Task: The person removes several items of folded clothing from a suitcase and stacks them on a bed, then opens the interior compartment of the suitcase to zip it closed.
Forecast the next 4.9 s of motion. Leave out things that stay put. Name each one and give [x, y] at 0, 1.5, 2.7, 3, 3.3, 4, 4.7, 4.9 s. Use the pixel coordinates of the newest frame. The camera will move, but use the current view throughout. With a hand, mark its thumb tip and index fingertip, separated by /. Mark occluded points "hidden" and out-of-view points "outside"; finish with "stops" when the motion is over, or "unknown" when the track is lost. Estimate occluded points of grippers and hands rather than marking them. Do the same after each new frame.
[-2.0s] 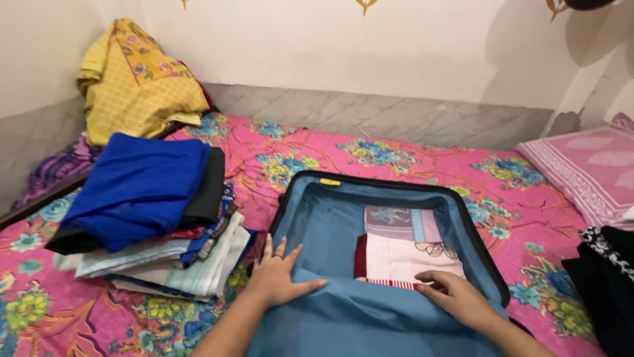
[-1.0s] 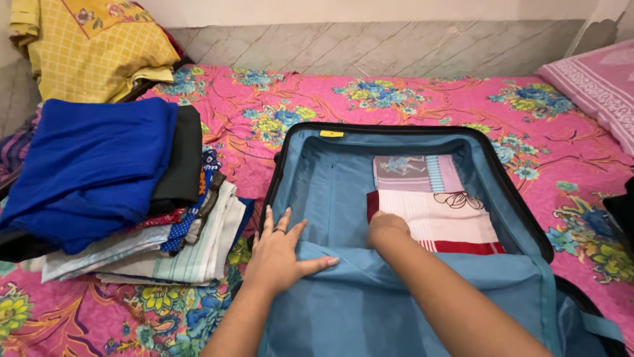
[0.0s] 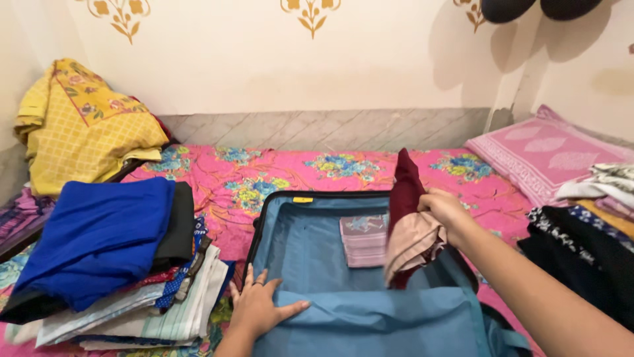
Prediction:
maroon and pale pink folded cloth: [411, 223] [197, 230] [125, 217] [126, 216] [106, 217] stops
left hand: [306, 308]/[278, 280] [146, 243]/[139, 208] [86, 246]/[66, 226] [83, 246]/[53, 215] [101, 235]/[104, 209] [284, 298]/[266, 270] [285, 296]/[268, 274] [286, 295]/[269, 275]
right hand: [420, 206]/[421, 204] [271, 225]/[273, 191] [169, 213]/[199, 197] [180, 220]/[202, 200] [207, 257]/[207, 236] [388, 278]/[383, 267] [365, 286]/[373, 270] [365, 277]/[381, 261]

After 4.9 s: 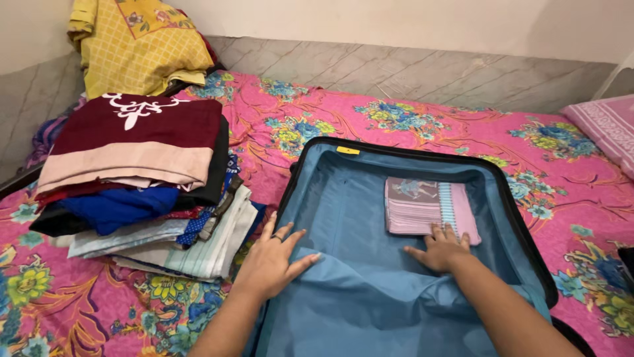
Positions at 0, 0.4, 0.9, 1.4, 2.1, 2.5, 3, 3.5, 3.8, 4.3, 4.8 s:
lilac striped folded cloth: [429, 207] [411, 189] [385, 196] [335, 230] [260, 248] [146, 142] [150, 140] [127, 148] stops
grey suitcase with blue lining: [406, 266] [406, 266] [406, 266] [406, 266] [406, 266] [406, 266] [406, 266] [406, 266] [406, 266] [399, 265] [403, 227]
left hand: [316, 259]/[301, 231] [315, 257]/[298, 230] [309, 257]/[292, 224] [267, 219]/[294, 207] [217, 237]/[188, 196] [115, 163]/[92, 106] [122, 143]/[108, 114] [113, 183]/[91, 154] [232, 268]/[232, 240] [275, 277]/[258, 249] [290, 242]/[277, 215]
right hand: [406, 250]/[427, 235] [431, 207]/[430, 193] [427, 201]/[417, 181] [377, 223]/[382, 183] [299, 216]/[301, 212] [209, 125]/[217, 102] [188, 126]/[197, 98] [275, 153]/[288, 132] [433, 209]/[460, 179] [513, 279]/[524, 271] [511, 242]/[518, 227]

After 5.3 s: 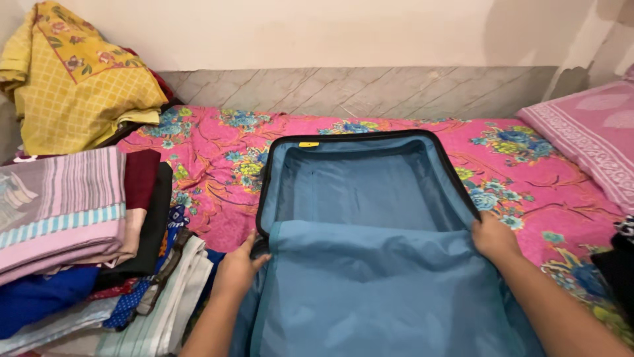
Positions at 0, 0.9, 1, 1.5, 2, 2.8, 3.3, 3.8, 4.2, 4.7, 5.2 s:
grey suitcase with blue lining: [369, 243] [366, 284] [369, 283] [413, 263] [405, 215] [390, 316] [371, 276] [376, 228] [367, 206] [378, 238] [384, 262]
left hand: [268, 260]/[251, 231] [179, 320]/[222, 321] [177, 312]/[227, 314] [96, 214]/[207, 229] [78, 131]/[215, 170] [189, 246]/[232, 276] [271, 293]/[224, 265] [268, 287]/[235, 257] [267, 281]/[236, 251] [255, 300]/[230, 259] outside/[220, 311]
right hand: [476, 224]/[481, 217] [557, 318]/[524, 327] [566, 303]/[535, 313] outside outside/[583, 163] outside [517, 256]/[533, 267] [450, 192]/[476, 201] [458, 178]/[468, 189] [491, 221]/[503, 229] [532, 305]/[512, 264]

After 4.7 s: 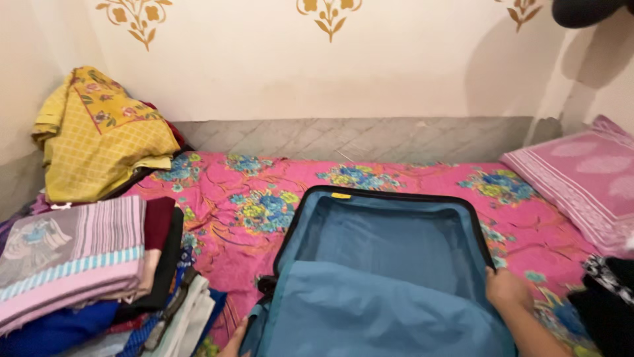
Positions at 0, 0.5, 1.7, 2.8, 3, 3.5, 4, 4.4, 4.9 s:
grey suitcase with blue lining: [381, 278] [387, 302] stops
left hand: [263, 339]/[241, 297] outside/[233, 348] [294, 283]/[301, 306] [307, 292]/[306, 293] [285, 260]/[279, 252] [274, 289]/[268, 299] [287, 284]/[277, 267] [292, 289]/[281, 267] [288, 281]/[277, 265]
right hand: [488, 262]/[501, 270] [529, 346]/[507, 305] [493, 286]/[483, 290] [439, 289]/[449, 279] [415, 272]/[424, 253] [293, 319]/[291, 318] [307, 278]/[308, 273] [318, 226]/[320, 220] [356, 200]/[362, 200]

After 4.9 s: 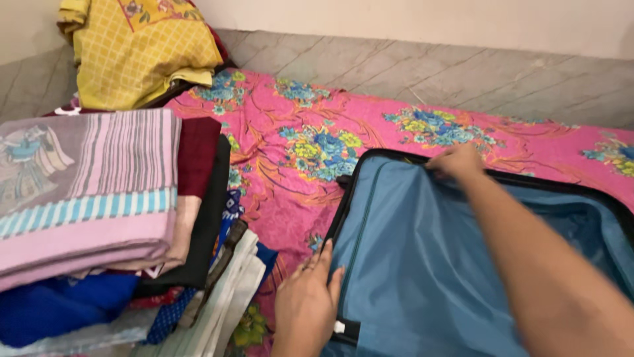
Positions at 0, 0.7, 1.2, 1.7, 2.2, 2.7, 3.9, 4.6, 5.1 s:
grey suitcase with blue lining: [475, 268] [475, 268] [475, 268] [475, 268] [475, 268] [480, 301] [582, 290] outside outside
left hand: [340, 270]/[325, 243] [332, 272]/[322, 245] [327, 273]/[321, 246] [324, 272]/[318, 247] [316, 266]/[301, 227] [324, 233]/[299, 254] [396, 32]/[373, 78] [238, 257]/[331, 264] outside/[319, 324]
right hand: [428, 167]/[435, 166] [566, 211]/[572, 217] [591, 223]/[599, 232] [623, 254]/[618, 254] outside [611, 286]/[624, 294] outside outside outside

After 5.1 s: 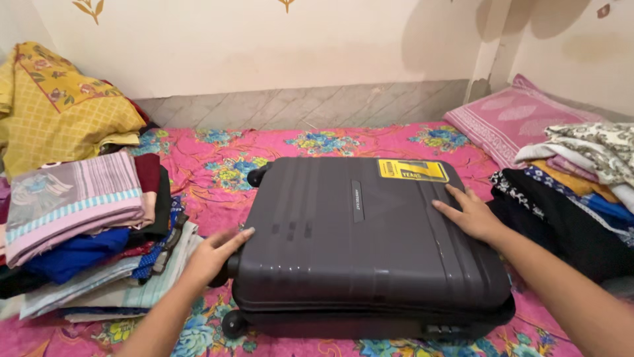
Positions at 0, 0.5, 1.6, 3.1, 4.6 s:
grey suitcase with blue lining: [369, 243] [363, 252] [347, 179] [345, 177] [363, 207]
left hand: [247, 236]/[242, 238] [349, 338]/[354, 267] [334, 229]/[338, 175] unknown
right hand: [437, 206]/[449, 187] [485, 252]/[467, 270] [430, 192]/[440, 194] [511, 182]/[519, 169] [424, 302]/[436, 276]

